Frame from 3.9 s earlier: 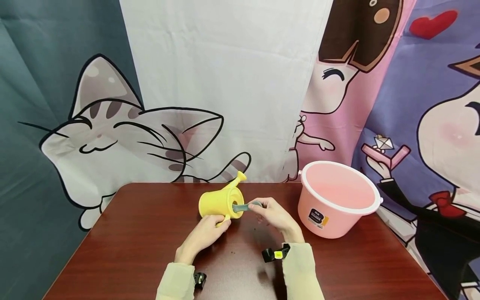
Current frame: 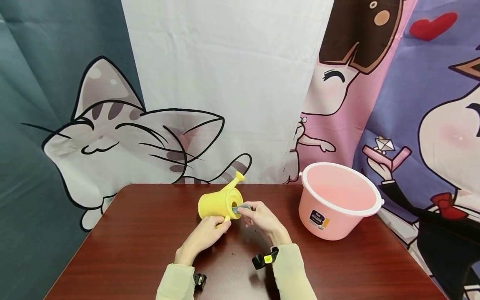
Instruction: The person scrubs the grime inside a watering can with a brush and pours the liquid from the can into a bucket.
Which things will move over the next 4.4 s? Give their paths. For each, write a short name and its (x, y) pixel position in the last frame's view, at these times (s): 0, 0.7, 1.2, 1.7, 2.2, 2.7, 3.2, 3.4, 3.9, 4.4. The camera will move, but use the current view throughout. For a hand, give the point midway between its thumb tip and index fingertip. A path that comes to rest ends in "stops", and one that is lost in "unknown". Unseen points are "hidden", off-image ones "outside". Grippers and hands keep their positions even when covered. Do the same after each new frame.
right hand: (238, 214) (248, 210) (237, 211) (244, 207) (247, 207) (239, 209) (243, 207) (246, 206) (244, 207) (237, 208)

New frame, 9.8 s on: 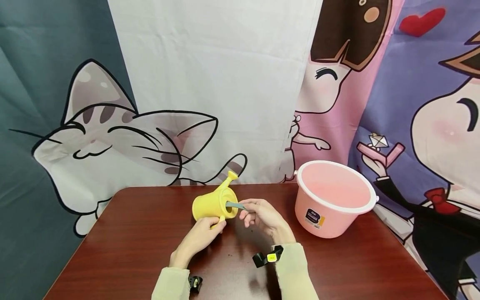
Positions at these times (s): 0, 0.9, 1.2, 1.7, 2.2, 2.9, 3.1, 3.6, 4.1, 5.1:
right hand: (237, 206) (230, 204) (230, 203) (236, 205) (228, 210) (236, 207) (236, 208) (232, 210) (235, 208) (232, 212)

